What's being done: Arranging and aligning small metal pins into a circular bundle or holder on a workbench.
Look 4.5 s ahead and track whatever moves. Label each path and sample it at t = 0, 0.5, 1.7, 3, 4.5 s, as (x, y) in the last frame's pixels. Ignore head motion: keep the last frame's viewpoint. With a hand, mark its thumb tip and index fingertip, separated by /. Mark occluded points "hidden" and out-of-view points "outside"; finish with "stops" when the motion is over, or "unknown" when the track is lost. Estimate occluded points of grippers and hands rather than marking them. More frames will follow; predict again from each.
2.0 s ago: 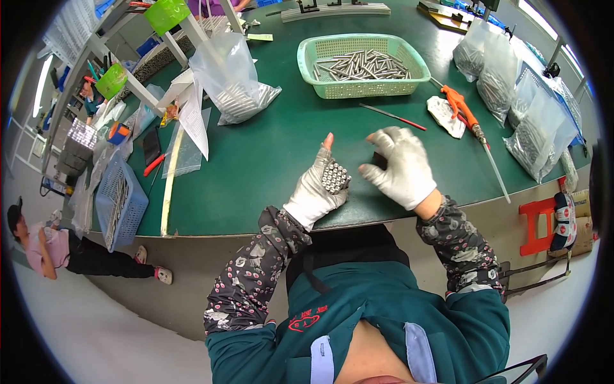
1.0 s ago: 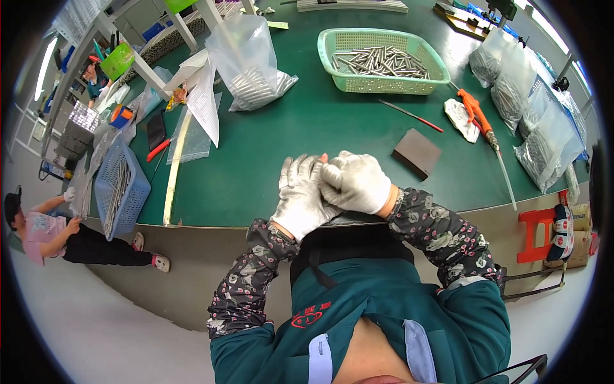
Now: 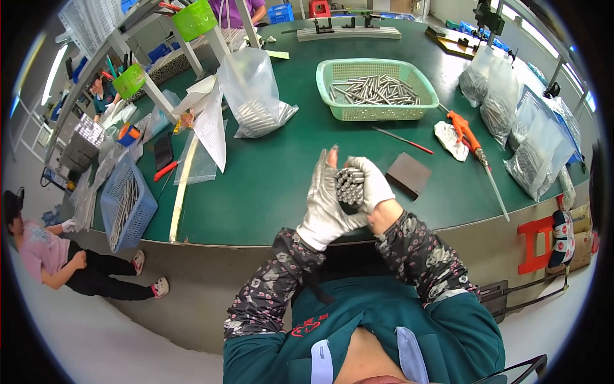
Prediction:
bundle of metal pins: (350, 185) (338, 191) (355, 204) (359, 198) (334, 168)
left hand: (373, 220)/(330, 152) (358, 194)/(335, 158) (361, 197)/(371, 149) (349, 206)/(365, 161) (347, 180)/(337, 141)
right hand: (352, 155)/(349, 164) (344, 172)/(335, 169) (353, 165)/(338, 164) (352, 167)/(335, 159) (338, 157)/(325, 156)

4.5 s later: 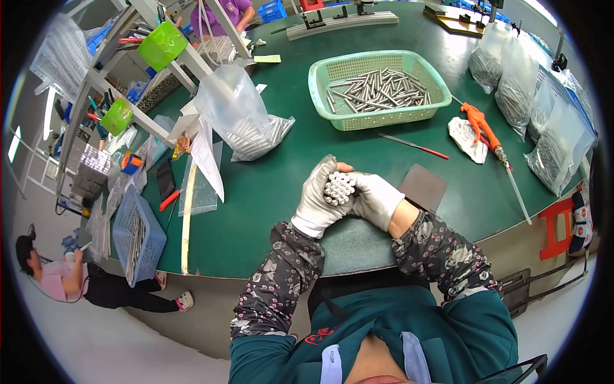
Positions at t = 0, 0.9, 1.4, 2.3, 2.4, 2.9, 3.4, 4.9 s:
brown sanding block: (422, 187) (422, 187) (415, 180) (395, 145) (402, 164) (414, 174) stops
thin metal file with red handle: (414, 146) (414, 146) (414, 146) (414, 146) (414, 146) (410, 145) (370, 167) (361, 168)
right hand: (342, 176)/(328, 175) (379, 172)/(377, 169) (409, 204)/(409, 165) (387, 165)/(383, 138) (398, 168)/(397, 144) (426, 148)/(428, 143) (397, 191)/(387, 165) (378, 209)/(368, 177)

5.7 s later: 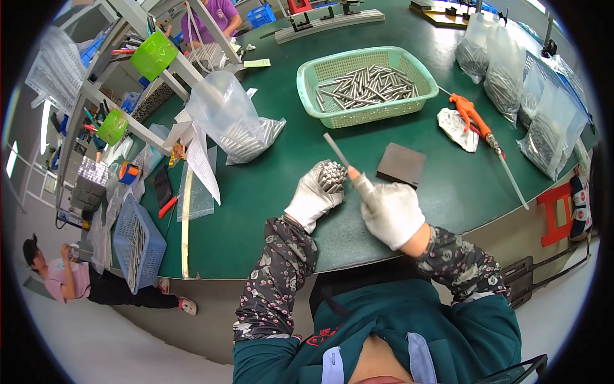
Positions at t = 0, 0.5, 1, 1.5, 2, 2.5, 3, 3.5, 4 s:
thin metal file with red handle: (342, 158) (331, 180) (329, 163) (333, 153) (338, 153) (327, 150) (331, 156) (328, 156) (338, 155)
right hand: (369, 197)/(355, 165) (362, 215)/(346, 186) (356, 198)/(341, 171) (358, 185)/(342, 158) (367, 188)/(350, 161) (361, 179)/(343, 157) (362, 191)/(346, 166) (363, 191)/(342, 163) (368, 191)/(349, 161)

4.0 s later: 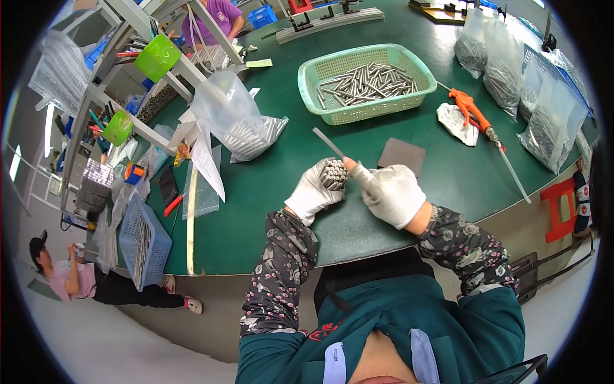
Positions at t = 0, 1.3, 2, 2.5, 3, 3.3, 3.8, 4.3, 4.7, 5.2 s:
brown sanding block: (401, 157) (401, 157) (401, 157) (401, 157) (397, 158) (350, 168) (340, 176) (334, 174) (364, 134) (362, 143)
thin metal file with red handle: (336, 150) (334, 165) (343, 169) (408, 130) (446, 153) stops
right hand: (367, 186)/(348, 157) (356, 209)/(345, 177) (365, 212)/(353, 180) (419, 168)/(414, 144) (387, 179)/(388, 137) (351, 200)/(334, 164) (343, 199)/(326, 171) (338, 196)/(321, 172) (362, 149)/(358, 123) (358, 161)/(355, 132)

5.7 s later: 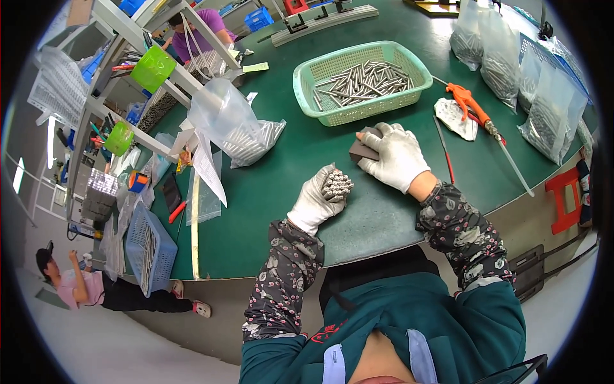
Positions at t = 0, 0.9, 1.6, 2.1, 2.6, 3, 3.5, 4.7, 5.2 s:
bundle of metal pins: (337, 186) (334, 180) (336, 178) (335, 179) (346, 186) (344, 185) (349, 182) stops
brown sanding block: (368, 146) (359, 156) (374, 141) (381, 149) (389, 150) (389, 150) (389, 150) (379, 133) (373, 139)
left hand: (345, 203)/(339, 165) (347, 197)/(337, 161) (349, 196)/(339, 162) (347, 196)/(336, 162) (363, 206)/(345, 165) (365, 196)/(349, 162) (350, 167)/(343, 145) (366, 200)/(339, 144) (367, 205)/(341, 147)
right hand: (366, 164)/(364, 137) (357, 181)/(348, 147) (369, 154)/(372, 132) (378, 168)/(378, 139) (350, 197)/(358, 178) (347, 196)/(352, 174) (356, 193)/(357, 173) (382, 152)/(376, 121) (377, 156)/(370, 130)

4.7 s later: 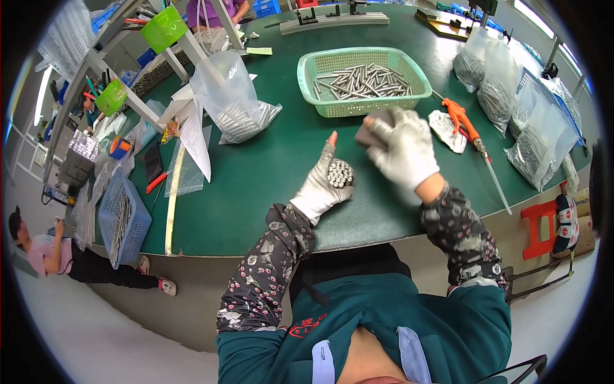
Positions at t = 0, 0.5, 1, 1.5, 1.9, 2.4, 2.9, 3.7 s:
brown sanding block: (376, 131) (369, 135) (385, 149) stops
orange air blow gun: (459, 117) (459, 117) (459, 117) (455, 116) (493, 95) (418, 300) (459, 255) (440, 186)
left hand: (352, 193)/(333, 135) (352, 199)/(334, 140) (349, 192)/(334, 134) (343, 194)/(325, 138) (345, 196)/(328, 137) (351, 191)/(335, 135) (351, 193)/(338, 137) (356, 192)/(352, 161)
right hand: (376, 149)/(374, 119) (370, 152)/(367, 126) (386, 167)/(388, 132) (462, 130)/(467, 128) (492, 116)/(489, 115) (426, 308)/(412, 281) (456, 283)/(447, 264) (450, 209)/(459, 194)

